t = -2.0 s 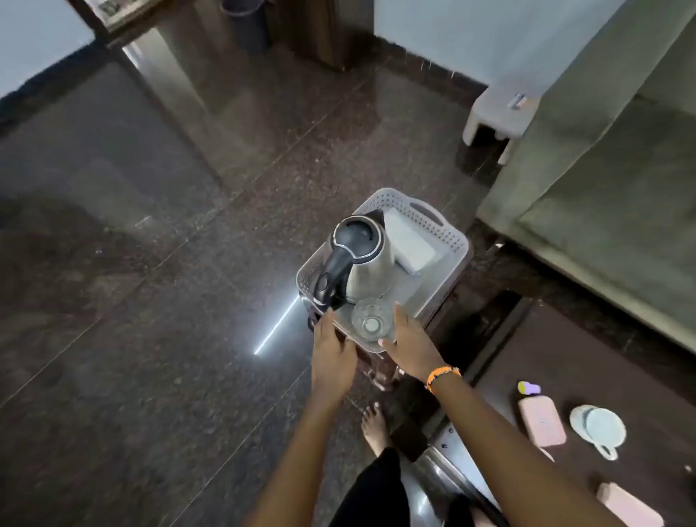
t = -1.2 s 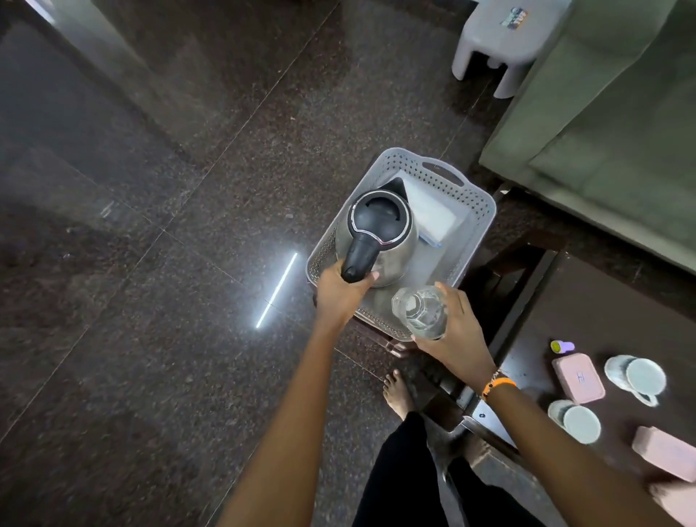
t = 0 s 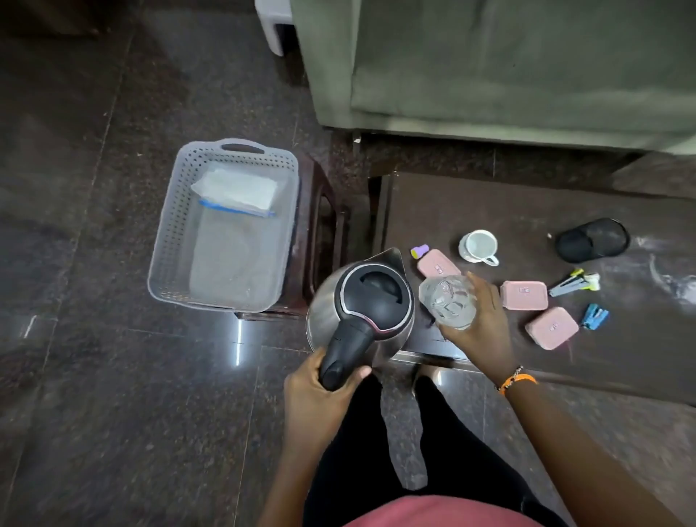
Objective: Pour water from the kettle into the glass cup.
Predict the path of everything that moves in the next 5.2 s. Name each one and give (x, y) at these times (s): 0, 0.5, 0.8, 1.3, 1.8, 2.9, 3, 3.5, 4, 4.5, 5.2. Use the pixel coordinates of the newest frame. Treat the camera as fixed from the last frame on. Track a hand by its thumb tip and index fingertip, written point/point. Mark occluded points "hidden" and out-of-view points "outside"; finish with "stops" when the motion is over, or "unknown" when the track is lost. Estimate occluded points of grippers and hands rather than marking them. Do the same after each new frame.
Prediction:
steel electric kettle with black lid: (363, 313) (475, 330) (490, 331) (516, 335) (527, 329) (528, 324) (528, 323) (527, 320) (523, 323) (522, 327) (517, 326)
clear glass cup: (448, 301) (498, 290) (485, 292) (488, 293) stops
left hand: (367, 369)/(349, 361) (464, 383)/(443, 382) (486, 380)/(453, 382) (506, 366)/(476, 374) (512, 351)/(485, 362) (517, 343)/(487, 350) (518, 342)/(487, 349) (516, 340)/(485, 349) (513, 342)/(481, 351) stops
right hand: (438, 323)/(460, 276) (490, 308)/(506, 274) (483, 315)/(489, 272) (497, 317)/(503, 280) (498, 313)/(504, 279) (499, 310)/(504, 282) (499, 310)/(504, 282) (500, 308)/(503, 285) (501, 310)/(498, 272) (498, 307)/(498, 271) (495, 306)/(499, 275)

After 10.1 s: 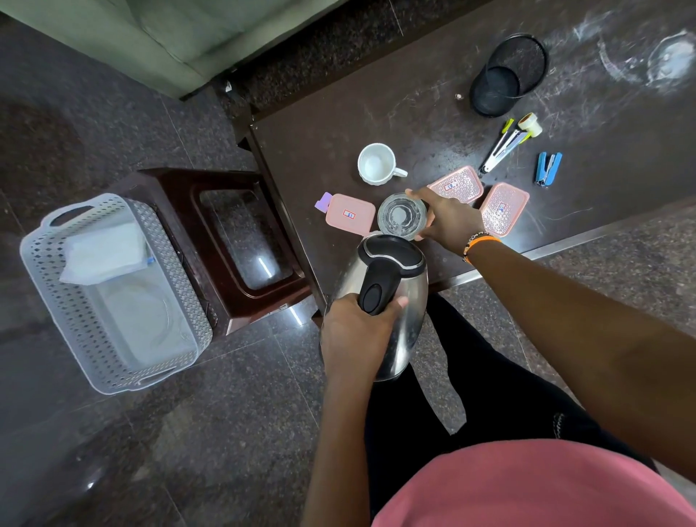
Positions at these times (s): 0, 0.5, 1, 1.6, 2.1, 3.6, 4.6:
left hand: (405, 295)/(376, 322) (400, 298)/(373, 321) (400, 296)/(371, 318) (403, 291)/(370, 317) (401, 290)/(373, 313) (406, 288)/(381, 306) (408, 287)/(381, 309)

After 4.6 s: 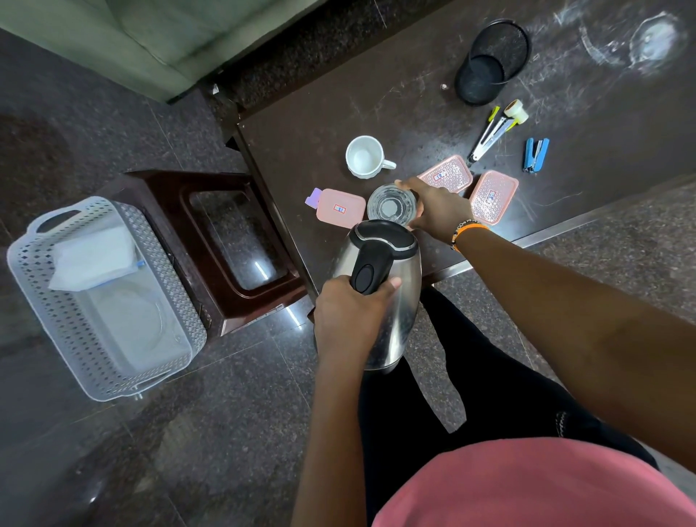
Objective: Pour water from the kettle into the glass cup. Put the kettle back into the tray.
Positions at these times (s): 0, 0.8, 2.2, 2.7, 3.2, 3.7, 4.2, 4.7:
steel electric kettle with black lid: (376, 286) (379, 286) (158, 332) (106, 313) (122, 304) (125, 328) stops
clear glass cup: (391, 206) (391, 205) (380, 215) (380, 215) (380, 215) (380, 215) (382, 214) (394, 197)
left hand: (399, 274)/(373, 298) (400, 280)/(371, 308) (100, 476)/(102, 468) (42, 408)/(47, 408) (74, 388)/(76, 390) (180, 366)/(173, 363) (343, 266)/(338, 250) (370, 224)/(367, 209)
right hand: (400, 221)/(403, 186) (401, 220)/(402, 187) (184, 326)/(178, 321) (167, 304)/(177, 280) (172, 292)/(177, 278) (227, 287)/(228, 278) (388, 241)/(370, 187) (410, 216)/(389, 167)

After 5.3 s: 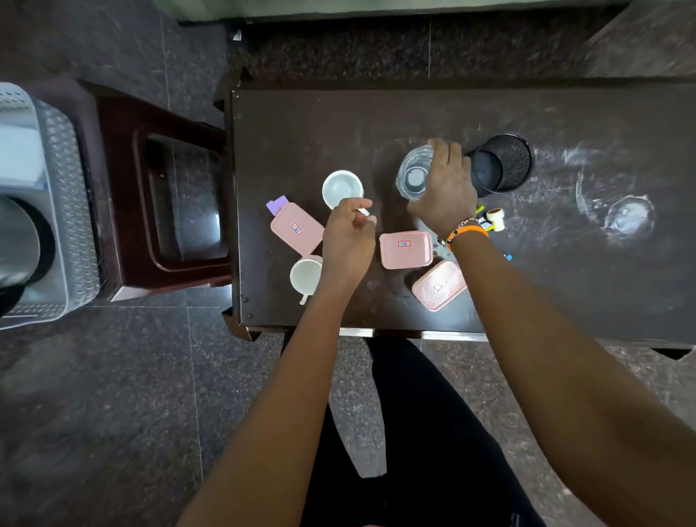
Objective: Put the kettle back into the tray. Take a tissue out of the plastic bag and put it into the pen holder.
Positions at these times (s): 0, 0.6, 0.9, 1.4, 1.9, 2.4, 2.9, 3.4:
clear glass cup: (418, 174) (428, 165) (437, 162) stops
plastic bag with blue zip: (22, 159) (22, 159) (22, 159) (22, 159) (22, 159) outside (117, 248) (251, 289)
left hand: (367, 217)/(370, 203) (383, 204)/(384, 191) (350, 213)/(355, 199) (111, 268)/(100, 253) (6, 274)/outside outside (83, 287)/(83, 293) (235, 315)/(239, 327)
right hand: (417, 201)/(434, 143) (418, 187)/(451, 131) (406, 190)/(411, 156) (124, 233)/(119, 234) (37, 212)/(41, 202) outside (130, 277)/(116, 261) (287, 311)/(283, 293)

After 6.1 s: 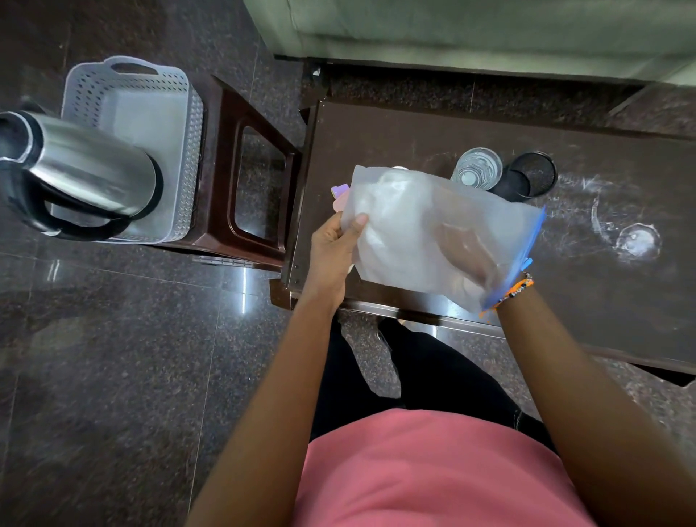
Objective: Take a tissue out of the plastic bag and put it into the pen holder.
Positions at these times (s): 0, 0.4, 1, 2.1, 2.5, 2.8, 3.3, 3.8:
plastic bag with blue zip: (440, 234) (385, 227) (389, 224) (463, 236) (468, 236) (467, 238) (469, 236) (463, 240)
folded white tissue: hidden (452, 206) (457, 184) (557, 159) (533, 171) (530, 172) (529, 175) (524, 178)
left hand: (365, 218)/(373, 215) (326, 228)/(329, 234) (349, 224)/(372, 220) (437, 224)/(450, 213) (440, 228)/(452, 217) (441, 231)/(456, 220) (442, 228)/(456, 216) (435, 231)/(444, 219)

